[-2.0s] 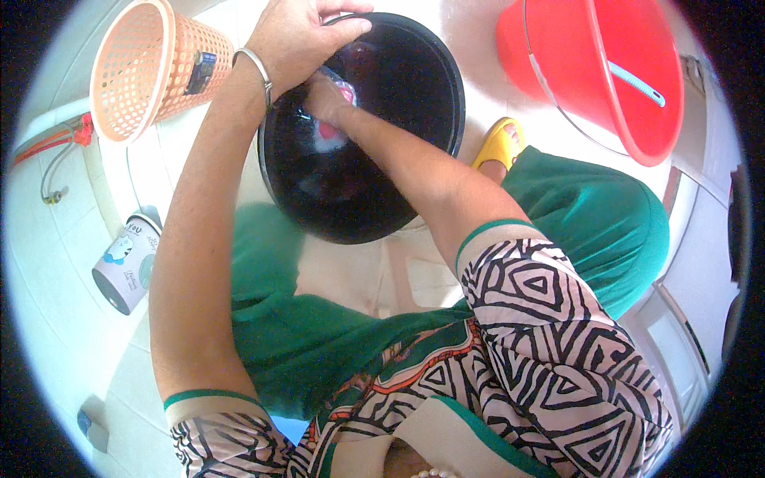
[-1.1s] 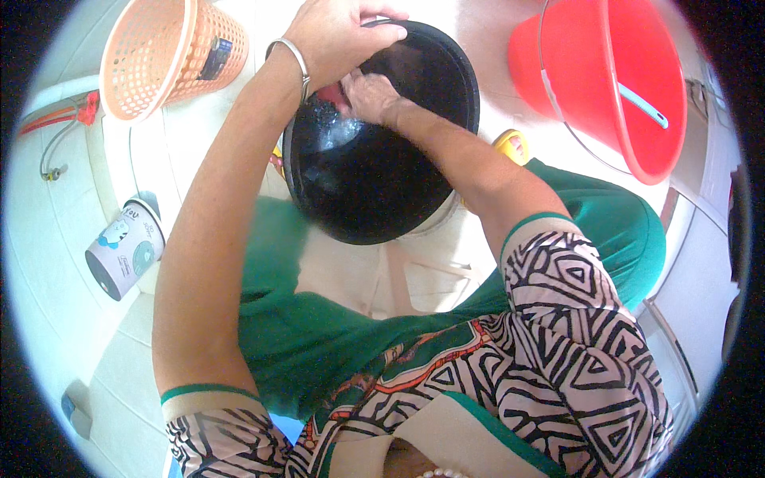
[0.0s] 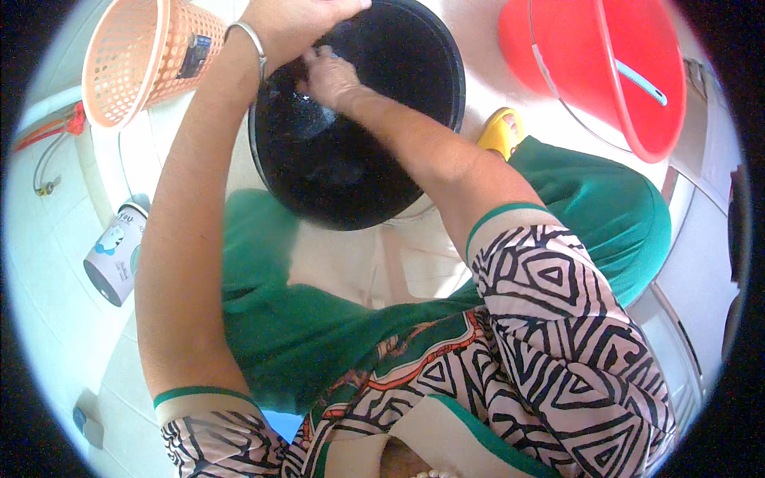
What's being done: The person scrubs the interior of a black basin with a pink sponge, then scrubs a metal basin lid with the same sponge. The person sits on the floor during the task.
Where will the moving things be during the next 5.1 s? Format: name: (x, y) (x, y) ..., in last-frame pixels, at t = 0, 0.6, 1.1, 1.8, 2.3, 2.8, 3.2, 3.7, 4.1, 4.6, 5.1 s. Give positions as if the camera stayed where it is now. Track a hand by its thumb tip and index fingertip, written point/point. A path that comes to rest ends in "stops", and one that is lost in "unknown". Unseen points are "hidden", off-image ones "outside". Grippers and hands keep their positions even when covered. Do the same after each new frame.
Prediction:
pink scrubbing sponge brush: (312, 74) (283, 95) (324, 78) (336, 100) (336, 100) (336, 100) (336, 100) (337, 116) (330, 60) (293, 107) (315, 59)
right hand: (299, 89)/(310, 62) (266, 93)/(287, 68) (322, 91)/(332, 59) (311, 79)/(320, 64) (294, 142)/(280, 127) (324, 140)/(322, 134) (344, 114)/(340, 104) (333, 128)/(332, 116) (329, 34)/(320, 40) (278, 64)/(268, 79) (326, 76)/(328, 70)

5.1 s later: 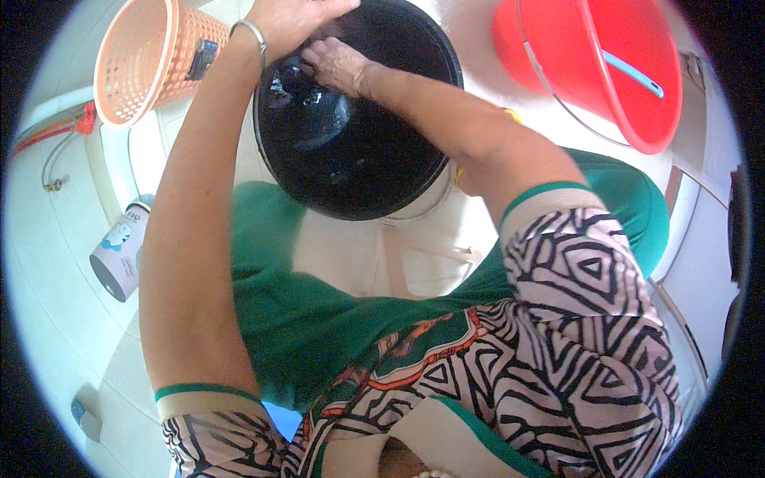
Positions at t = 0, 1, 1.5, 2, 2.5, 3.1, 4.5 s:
black-lined plastic basin: (359, 108) (392, 133) (398, 142) (376, 115) (431, 116) (428, 135) (455, 116)
pink scrubbing sponge brush: (313, 62) (352, 79) (329, 170) (344, 167) (390, 124) (396, 71) (396, 137)
left hand: (354, 3)/outside (405, 34)/(410, 22) (418, 46)/(417, 29) (322, 120)/(293, 70) (375, 70)/(378, 29) (366, 87)/(386, 45) (377, 87)/(388, 45)
right hand: (327, 79)/(329, 74) (352, 99)/(357, 91) (314, 161)/(324, 162) (325, 160)/(340, 150) (374, 136)/(371, 117) (375, 87)/(371, 72) (375, 136)/(376, 120)

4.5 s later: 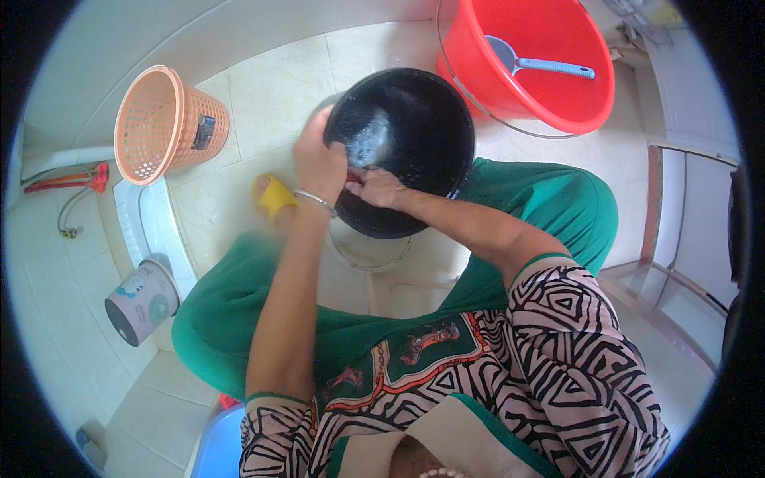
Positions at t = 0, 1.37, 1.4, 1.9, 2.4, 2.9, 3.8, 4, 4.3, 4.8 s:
black-lined plastic basin: (394, 153) (377, 167) (377, 167) (364, 164) (366, 173) (381, 166) (374, 164) (376, 164) (365, 155) (350, 131)
pink scrubbing sponge brush: (356, 180) (341, 196) (344, 192) (350, 127) (352, 207) (341, 189) (320, 130) (323, 191) (320, 143) (291, 110)
left hand: (331, 142)/(334, 108) (336, 134)/(332, 107) (337, 132)/(332, 106) (332, 128)/(325, 107) (339, 133)/(331, 111) (331, 136)/(326, 118) (290, 121)/(306, 125) (292, 120)/(308, 125) (271, 127)/(299, 121) (278, 137)/(286, 128)
right hand: (348, 187)/(349, 174) (345, 201)/(341, 190) (348, 200)/(344, 188) (345, 144)/(346, 135) (357, 210)/(350, 195) (329, 187)/(331, 175) (336, 105)/(314, 116) (318, 180)/(325, 177) (313, 164)/(322, 126) (286, 127)/(286, 88)

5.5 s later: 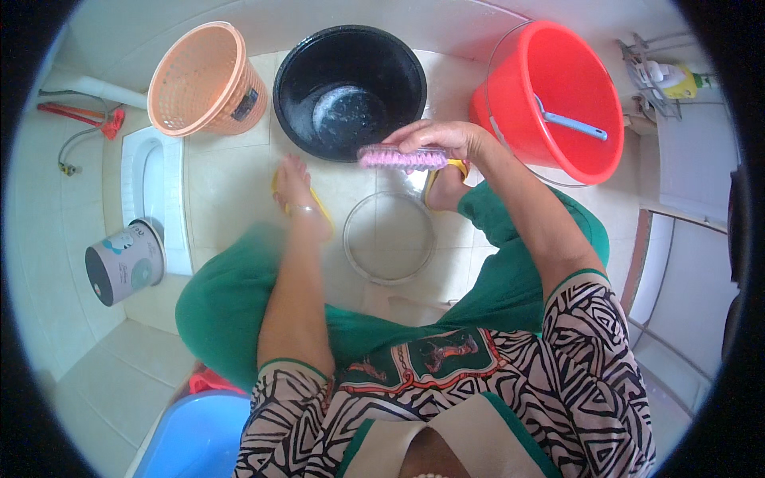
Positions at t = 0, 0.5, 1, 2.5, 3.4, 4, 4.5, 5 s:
pink scrubbing sponge brush: (403, 158) (395, 213) (395, 196) (483, 71) (494, 93) (446, 149) (454, 135) (463, 104)
metal ring lid: (388, 238) (388, 238) (391, 236) (642, 351) (679, 316) (578, 373) (551, 347) (560, 346)
left hand: (290, 157)/(295, 154) (362, 226)/(348, 212) (376, 211)/(375, 211) (365, 138)/(407, 127) (391, 144)/(414, 117) (400, 141)/(420, 126) (426, 163)/(427, 117) (439, 173)/(434, 128)
right hand: (397, 149)/(380, 153) (384, 214)/(381, 209) (379, 197)/(381, 195) (451, 103)/(491, 30) (501, 74)/(492, 27) (439, 174)/(451, 77) (446, 167)/(445, 76) (462, 129)/(464, 65)

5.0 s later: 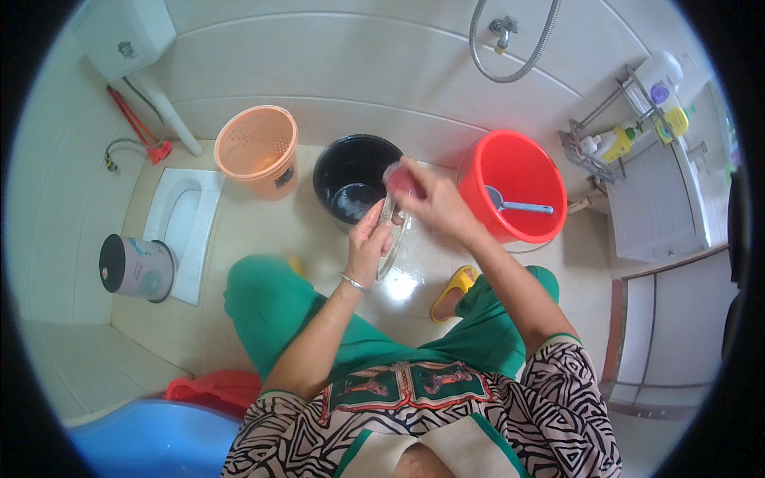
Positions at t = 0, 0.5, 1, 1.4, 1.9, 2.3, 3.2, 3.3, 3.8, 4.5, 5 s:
black-lined plastic basin: (360, 182) (360, 182) (360, 182) (360, 182) (360, 182) (360, 182) (362, 176) (362, 175) (362, 201) (367, 208) (367, 208)
pink scrubbing sponge brush: (404, 184) (414, 173) (410, 176) (411, 182) (416, 185) (426, 187) (382, 210) (382, 207) (385, 239) (374, 204) (368, 199)
metal ring lid: (393, 222) (400, 227) (395, 228) (394, 227) (384, 213) (326, 175) (226, 133) (231, 133) (294, 138) (364, 200) (365, 201)
left hand: (389, 224)/(390, 200) (385, 226)/(388, 203) (381, 229)/(382, 206) (380, 228)/(383, 206) (378, 214)/(384, 193) (294, 186)/(304, 170) (200, 149)/(204, 131) (204, 148)/(208, 130) (256, 143)/(269, 128) (352, 199)/(360, 179) (356, 200)/(357, 179)
right hand: (400, 196)/(408, 163) (402, 181)/(411, 159) (402, 183)/(412, 160) (400, 184)/(403, 163) (415, 159)/(395, 149) (426, 165)/(404, 159) (372, 212)/(382, 198) (373, 212)/(383, 196) (378, 249)/(385, 233) (365, 202)/(372, 176) (358, 199)/(364, 170)

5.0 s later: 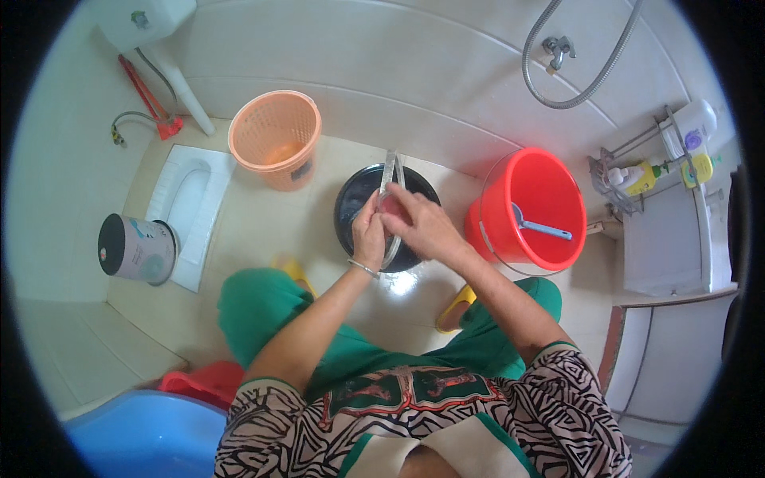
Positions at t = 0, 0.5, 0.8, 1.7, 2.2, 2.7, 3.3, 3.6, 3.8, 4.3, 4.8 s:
pink scrubbing sponge brush: (397, 212) (397, 198) (402, 175) (439, 184) (423, 205) (471, 206) (453, 200) (421, 197) (420, 167) (428, 155) (419, 157)
metal ring lid: (391, 212) (390, 210) (393, 210) (395, 203) (393, 201) (397, 202) (407, 198) (406, 197) (403, 200) (414, 196) (405, 199)
left hand: (382, 209)/(385, 186) (381, 207)/(382, 184) (383, 208)/(384, 185) (391, 207)/(395, 182) (380, 183)/(386, 178) (392, 184)/(392, 172) (404, 185)/(414, 175) (395, 183)/(414, 186) (405, 191)/(421, 193) (409, 194)/(425, 203) (401, 189)/(417, 198)
right hand: (387, 211)/(395, 178) (387, 198)/(392, 169) (389, 174)/(395, 152) (445, 156)/(420, 169) (417, 206)/(414, 183) (470, 206)/(461, 187) (452, 178)/(443, 165) (412, 203)/(424, 167) (411, 168)/(422, 140) (417, 159)/(425, 137) (408, 161)/(417, 140)

